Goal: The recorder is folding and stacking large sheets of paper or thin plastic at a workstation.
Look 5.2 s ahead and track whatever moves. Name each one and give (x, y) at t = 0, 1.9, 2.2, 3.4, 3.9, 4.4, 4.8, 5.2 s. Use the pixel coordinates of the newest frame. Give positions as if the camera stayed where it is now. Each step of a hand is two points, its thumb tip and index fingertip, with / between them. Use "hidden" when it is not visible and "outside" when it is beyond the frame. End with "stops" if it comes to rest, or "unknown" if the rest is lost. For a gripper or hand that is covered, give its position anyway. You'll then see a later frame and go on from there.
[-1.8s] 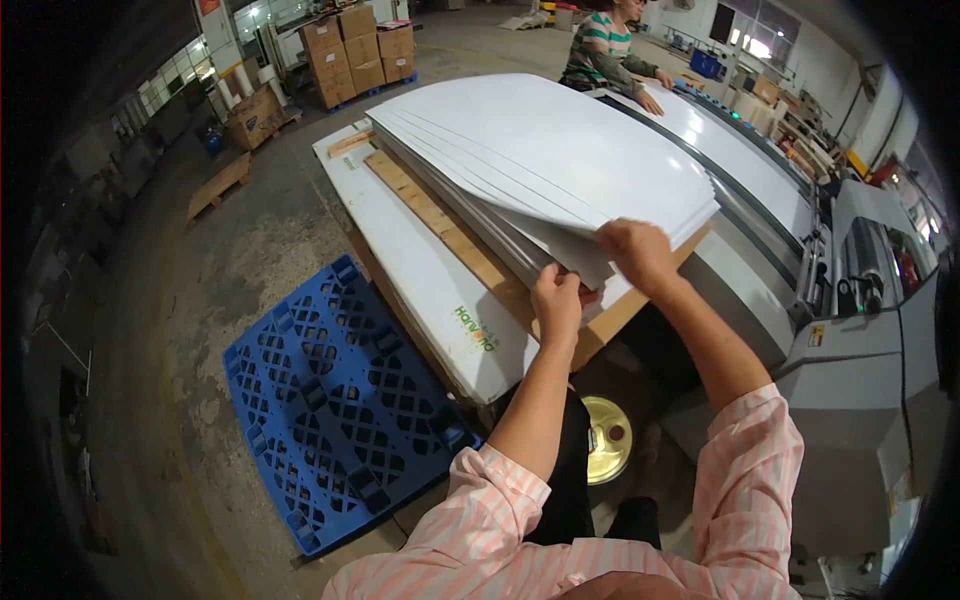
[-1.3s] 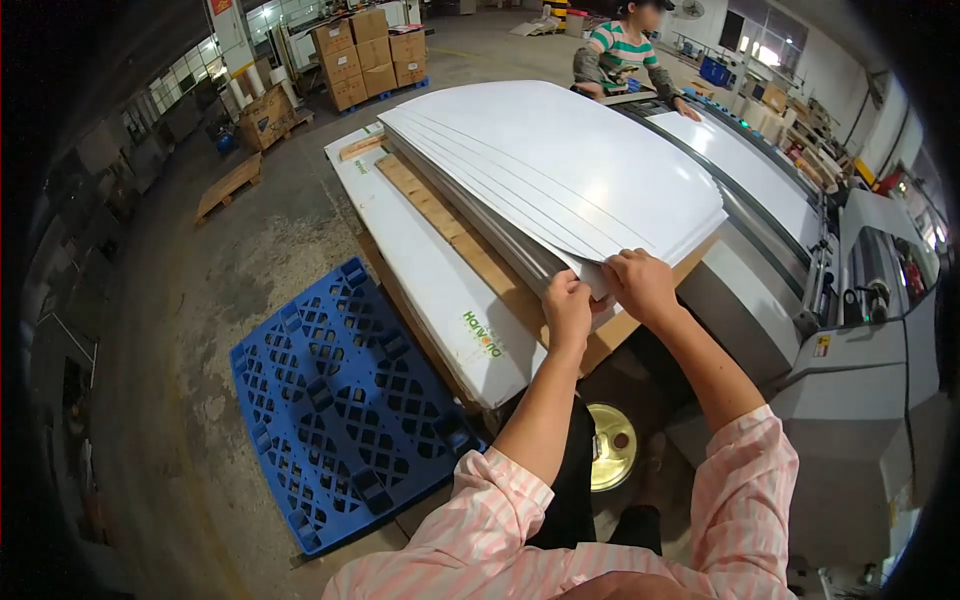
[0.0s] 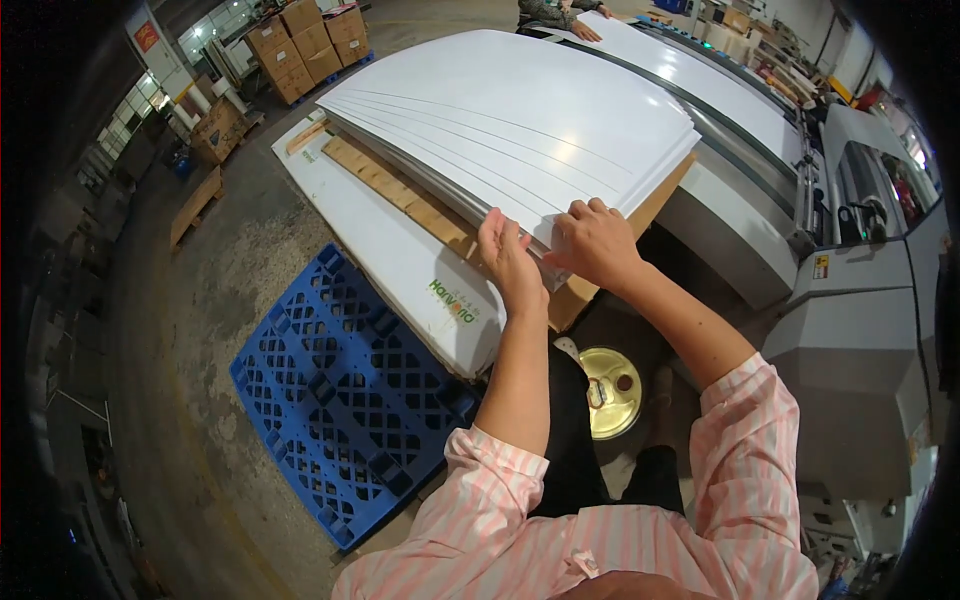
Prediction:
bunch of large glossy white sheets: (518, 123) (507, 78) (507, 107) (517, 128) (518, 124) (510, 118) (513, 115) (518, 107)
left hand: (508, 223)/(497, 210) (547, 230)/(551, 222) (549, 227)/(547, 217) (505, 222)/(500, 211) (504, 223)/(497, 210) (535, 216)/(534, 210) stops
right hand: (552, 256)/(569, 229) (578, 133)/(572, 132) (568, 211)/(563, 201) (561, 241)/(562, 221) (556, 253)/(561, 219) (563, 226)/(562, 199) (568, 218)/(571, 214) (571, 206)/(579, 202)

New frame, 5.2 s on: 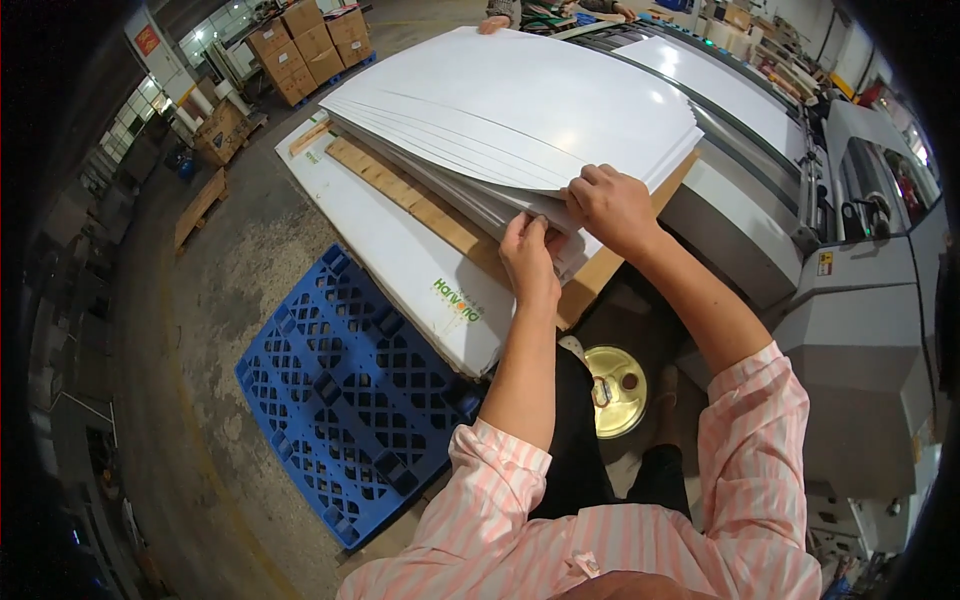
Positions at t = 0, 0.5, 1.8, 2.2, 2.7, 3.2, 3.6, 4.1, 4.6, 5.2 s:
bunch of large glossy white sheets: (519, 106) (524, 75) (520, 112) (524, 112) (518, 112) (518, 112) (520, 111) (520, 112) (512, 114) (520, 111)
left hand: (540, 216)/(541, 210) (541, 224)/(509, 213) (539, 223)/(517, 217) (543, 219)/(520, 213) (545, 214)/(546, 213) (546, 216)/(545, 214) (544, 216)/(541, 214) (548, 214)/(548, 213) (542, 217)/(552, 220) (554, 223)/(560, 227)
right hand: (574, 205)/(581, 200) (584, 129)/(589, 136) (565, 229)/(572, 219) (565, 226)/(574, 219) (566, 218)/(572, 218) (564, 215)/(568, 216) (569, 210)/(579, 208) (570, 215)/(575, 217) (574, 216)/(575, 206) (581, 208)/(589, 210)

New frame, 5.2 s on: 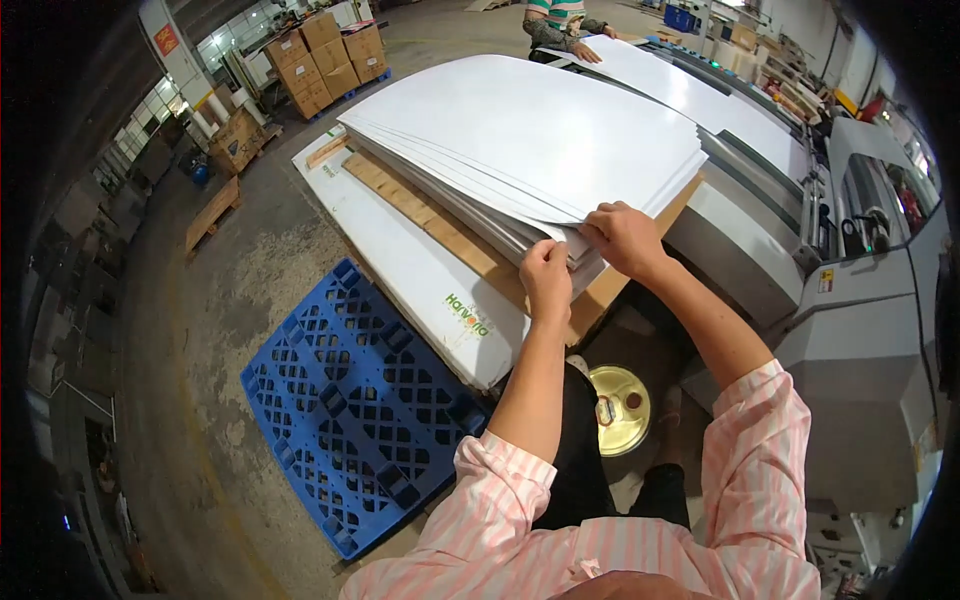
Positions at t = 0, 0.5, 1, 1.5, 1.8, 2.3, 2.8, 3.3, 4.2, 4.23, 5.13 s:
bunch of large glossy white sheets: (531, 135) (532, 111) (530, 145) (544, 185) (565, 185) (575, 183) (569, 187) (564, 189) (540, 143) (540, 142) (525, 135)
left hand: (561, 243)/(567, 248) (556, 245)/(557, 229) (556, 248)/(564, 250) (548, 234)/(548, 230) (537, 233)/(539, 235) (540, 232)/(543, 234) (542, 235)/(545, 238) (540, 233)/(544, 236) (566, 233)/(571, 246) (568, 232)/(572, 245) (548, 235)/(542, 228)
right hand: (587, 229)/(595, 231) (596, 191)/(596, 191) (588, 263)/(590, 254) (628, 420)/(623, 423) (599, 441)/(594, 432) (589, 446)/(582, 422) (589, 449)/(578, 430) (585, 451)/(585, 428) (619, 407)/(612, 399) (627, 393)/(621, 386) (571, 237)/(579, 226)

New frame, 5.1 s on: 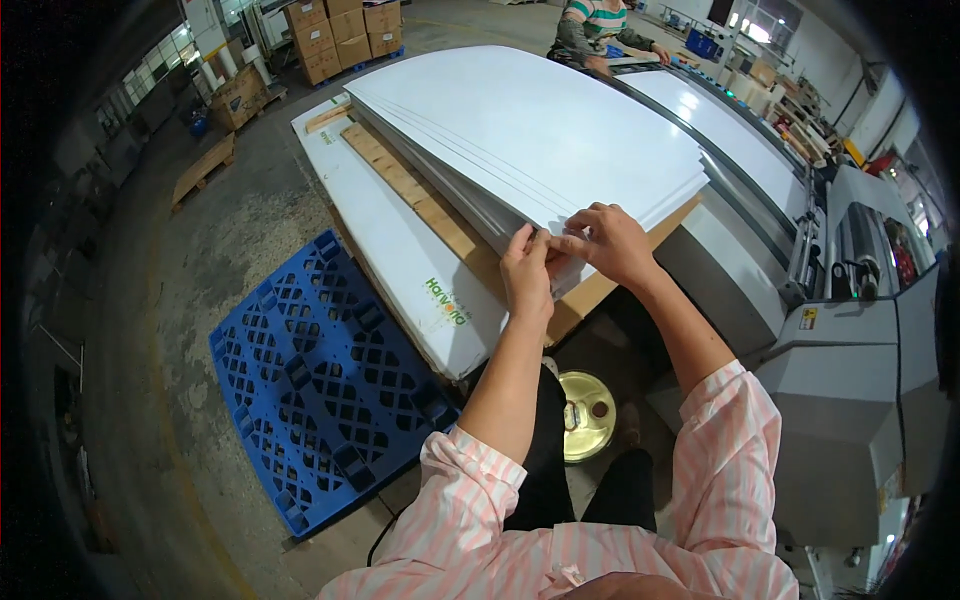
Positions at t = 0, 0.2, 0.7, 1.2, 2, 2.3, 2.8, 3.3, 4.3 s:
left hand: (541, 232)/(536, 225) (543, 228)/(539, 221) (544, 233)/(538, 223) (549, 228)/(554, 234) (550, 238)/(555, 239) (539, 227)/(553, 232) (555, 243)/(555, 232) (528, 229)/(531, 222) (550, 230)/(553, 227)

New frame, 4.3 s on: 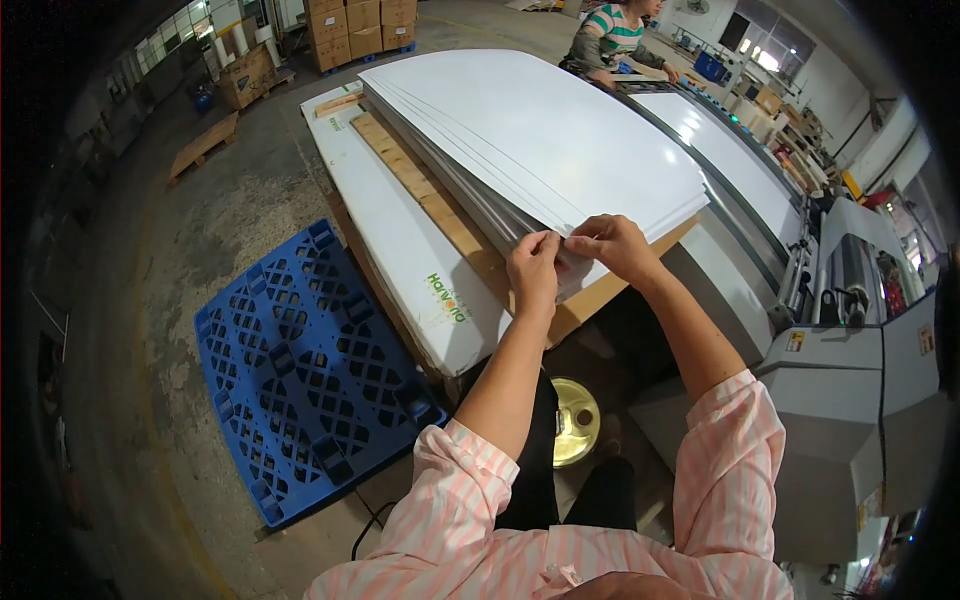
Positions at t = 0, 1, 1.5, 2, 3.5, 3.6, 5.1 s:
bunch of large glossy white sheets: (545, 135) (536, 105) (537, 131) (543, 109) (541, 132) (544, 132) (597, 124)
left hand: (556, 236)/(558, 233) (556, 246)/(558, 255) (559, 244)/(559, 257) (557, 255)/(557, 238) (555, 237)/(557, 237) (556, 235)/(559, 236) (513, 235)/(520, 235)
right hand: (575, 242)/(579, 241) (612, 176)/(623, 186) (582, 245)/(591, 248) (615, 191)/(614, 187) (575, 243)/(584, 242) (576, 241)/(585, 242) (578, 201)/(580, 187)

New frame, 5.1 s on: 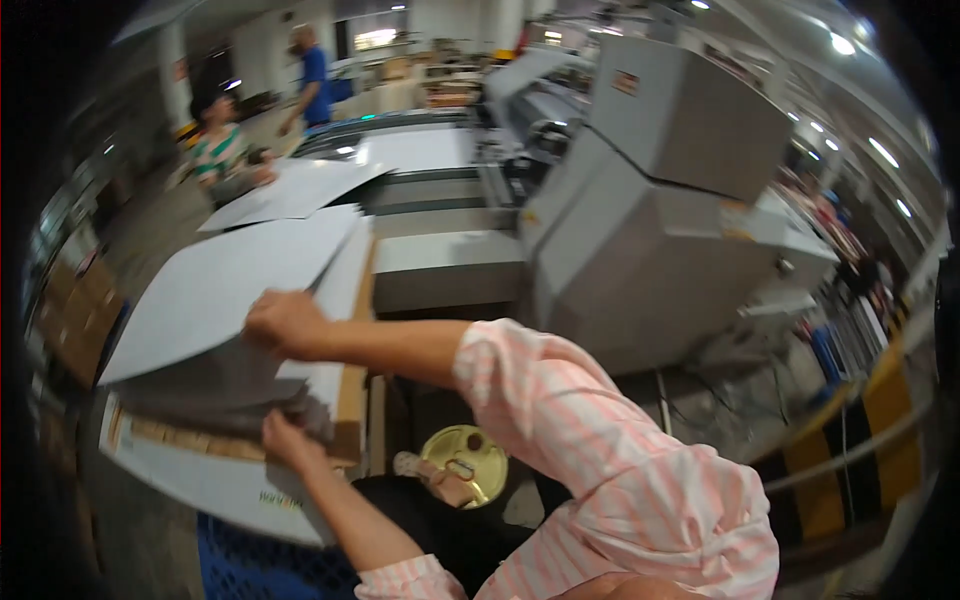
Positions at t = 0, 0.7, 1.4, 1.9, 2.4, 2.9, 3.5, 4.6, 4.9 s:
bunch of large glossy white sheets: (225, 288) (256, 289) (255, 296) (214, 307) (205, 330) (187, 315) (213, 327) (209, 330) (183, 315)
left hand: (271, 410)/(276, 404) (267, 390)/(268, 383) (275, 388)/(281, 382) (293, 393)/(302, 392) (289, 385)/(305, 384) (304, 390)/(301, 380) (284, 391)/(278, 388) (284, 385)/(274, 390) (287, 388)/(293, 389)
right hand: (268, 352)/(258, 342) (287, 392)/(299, 380) (285, 385)/(283, 372) (297, 370)/(297, 363) (301, 379)/(305, 374) (281, 337)/(280, 338) (298, 374)/(307, 365) (299, 369)/(297, 363) (268, 317)/(274, 315)

